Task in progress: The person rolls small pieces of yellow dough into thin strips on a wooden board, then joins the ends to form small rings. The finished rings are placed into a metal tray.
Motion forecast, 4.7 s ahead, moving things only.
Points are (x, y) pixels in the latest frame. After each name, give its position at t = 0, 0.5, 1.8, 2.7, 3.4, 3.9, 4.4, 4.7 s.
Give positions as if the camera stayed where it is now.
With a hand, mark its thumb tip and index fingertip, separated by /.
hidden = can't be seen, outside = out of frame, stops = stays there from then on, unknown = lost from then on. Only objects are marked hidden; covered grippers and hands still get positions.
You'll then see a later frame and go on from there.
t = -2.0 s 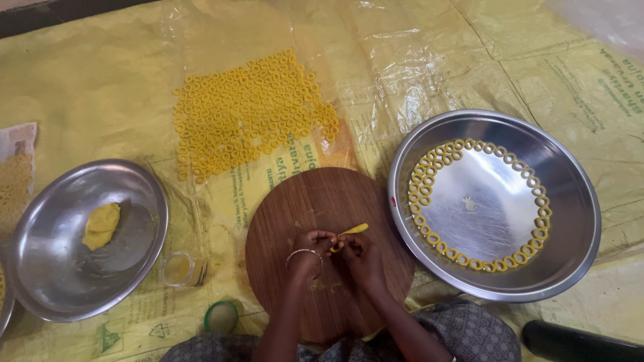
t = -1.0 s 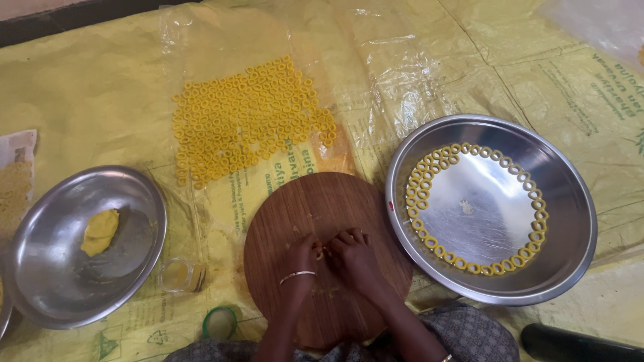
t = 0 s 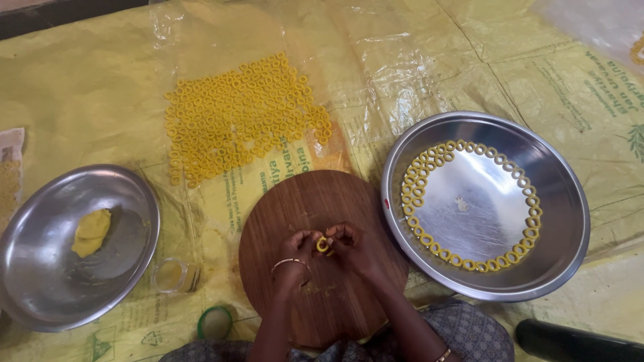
left hand: (318, 235)/(321, 237) (323, 239)/(323, 240) (327, 242)/(326, 240) (322, 238)/(323, 235) (324, 238)/(323, 229) (323, 238)/(325, 228) (326, 235)/(318, 226) (321, 239)/(316, 224)

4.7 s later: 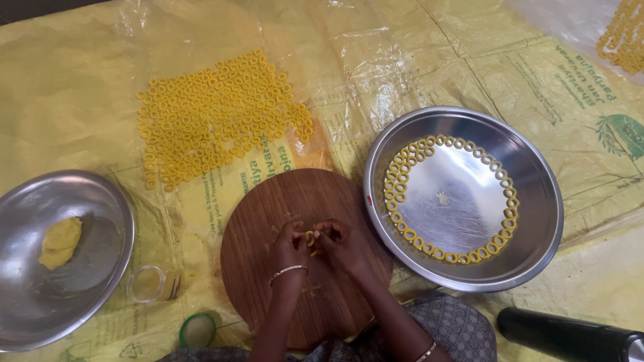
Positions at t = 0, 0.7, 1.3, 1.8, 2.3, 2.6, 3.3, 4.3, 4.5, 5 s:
yellow dough strip: (314, 253) (314, 253) (314, 253) (314, 253) (314, 253) (314, 253) (314, 253) (340, 247) (330, 255) (298, 278)
small yellow dough ring: (310, 238) (313, 237) (321, 239) (426, 200) (423, 204) (421, 205) (418, 207) (417, 208) hidden hidden
left hand: (306, 237)/(300, 222) (300, 236)/(301, 223) (312, 239)/(307, 222) (355, 287)/(353, 276) (362, 289)/(359, 281) (363, 291)/(360, 284) (363, 290)/(360, 283) (367, 281)/(362, 274) (346, 281)/(342, 270) (293, 302)/(274, 256)
right hand: (317, 233)/(316, 230) (325, 230)/(317, 229) (324, 235)/(323, 230) (427, 201)/(427, 198) (431, 206)/(430, 201) (434, 204)/(432, 203) (430, 208)/(426, 202) (361, 241)/(351, 230) (344, 254)/(333, 241) (312, 287)/(307, 266)

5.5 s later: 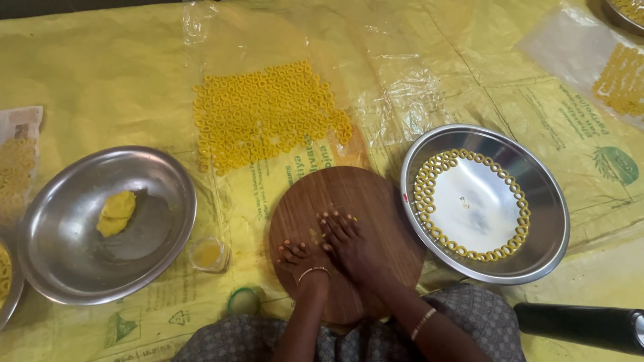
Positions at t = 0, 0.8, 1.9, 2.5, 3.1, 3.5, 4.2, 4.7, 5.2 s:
left hand: (323, 285)/(302, 247) (325, 285)/(301, 244) (321, 295)/(306, 248) (322, 290)/(300, 243) (322, 287)/(298, 244) (328, 271)/(300, 242) (328, 278)/(301, 245) (327, 273)/(300, 242) (320, 283)/(301, 244)
right hand: (326, 245)/(324, 219) (327, 245)/(325, 220) (324, 244)/(322, 221) (337, 265)/(335, 238) (334, 258)/(334, 232) (328, 235)/(329, 211) (330, 240)/(333, 215) (338, 253)/(340, 227) (343, 260)/(343, 234)

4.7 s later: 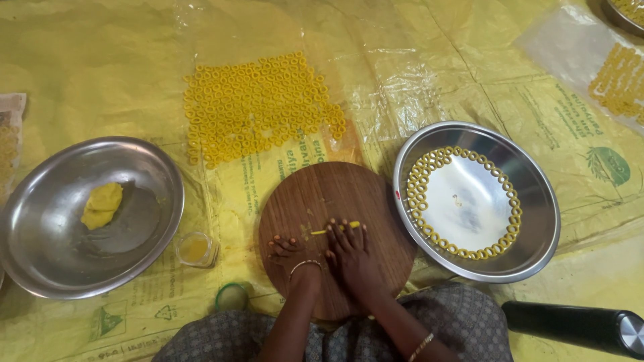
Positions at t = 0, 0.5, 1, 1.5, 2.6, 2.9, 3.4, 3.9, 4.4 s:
right hand: (328, 252)/(331, 226) (333, 259)/(334, 233) (328, 238)/(331, 213) (332, 243)/(335, 217) (337, 262)/(342, 233) (333, 237)/(339, 210) (339, 257)/(345, 230) (339, 254)/(344, 227) (335, 235)/(340, 210)

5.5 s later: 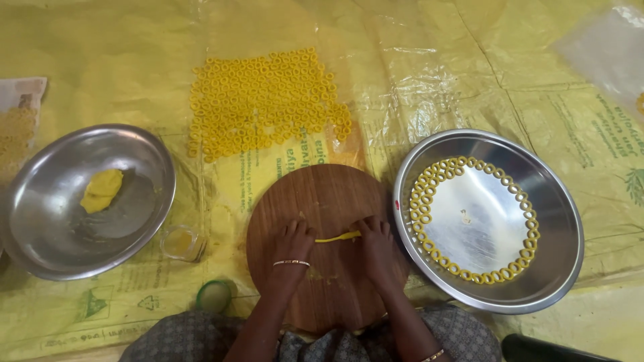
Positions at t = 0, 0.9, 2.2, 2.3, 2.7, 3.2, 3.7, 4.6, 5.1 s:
yellow dough strip: (340, 237) (342, 230) (348, 224) stops
small yellow dough ring: hidden (326, 247) (327, 238) (327, 238) (329, 239) (327, 241) (328, 238) (327, 232) (323, 236)
left hand: (305, 253)/(310, 234) (322, 240)/(319, 245) (323, 229)/(323, 230) (323, 229)/(323, 231) (325, 229)/(326, 233) (327, 234)/(327, 236) (328, 236)/(326, 234) (326, 233)/(323, 228) (316, 239)/(319, 232)
right hand: (358, 241)/(352, 227) (328, 253)/(326, 247) (335, 240)/(333, 232) (336, 240)/(332, 232) (336, 238)/(331, 233) (335, 238)/(332, 235) (344, 234)/(340, 225) (339, 237)/(332, 226) (335, 239)/(331, 233)

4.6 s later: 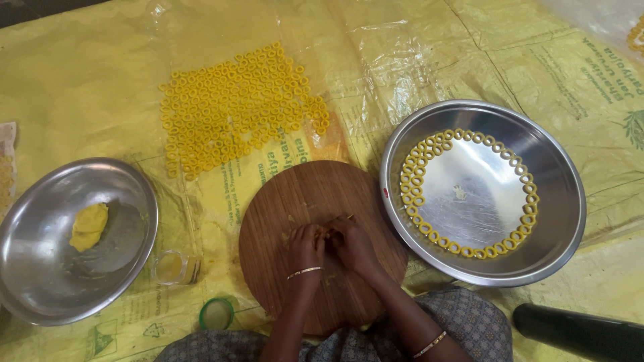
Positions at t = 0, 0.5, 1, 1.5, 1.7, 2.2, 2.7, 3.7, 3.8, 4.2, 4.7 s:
yellow dough strip: (340, 223) (340, 225) (328, 244) (328, 244) (328, 244) (328, 244) (328, 244) hidden hidden hidden hidden
small yellow dough ring: (323, 234) (321, 238) (310, 235) (322, 236) stops
left hand: (322, 235)/(319, 230) (314, 242)/(316, 235) (306, 230)/(309, 228) (317, 226)/(321, 224) (319, 230)/(321, 226) (321, 229)/(320, 225) (325, 234)/(323, 231) (320, 233)/(320, 227) stops

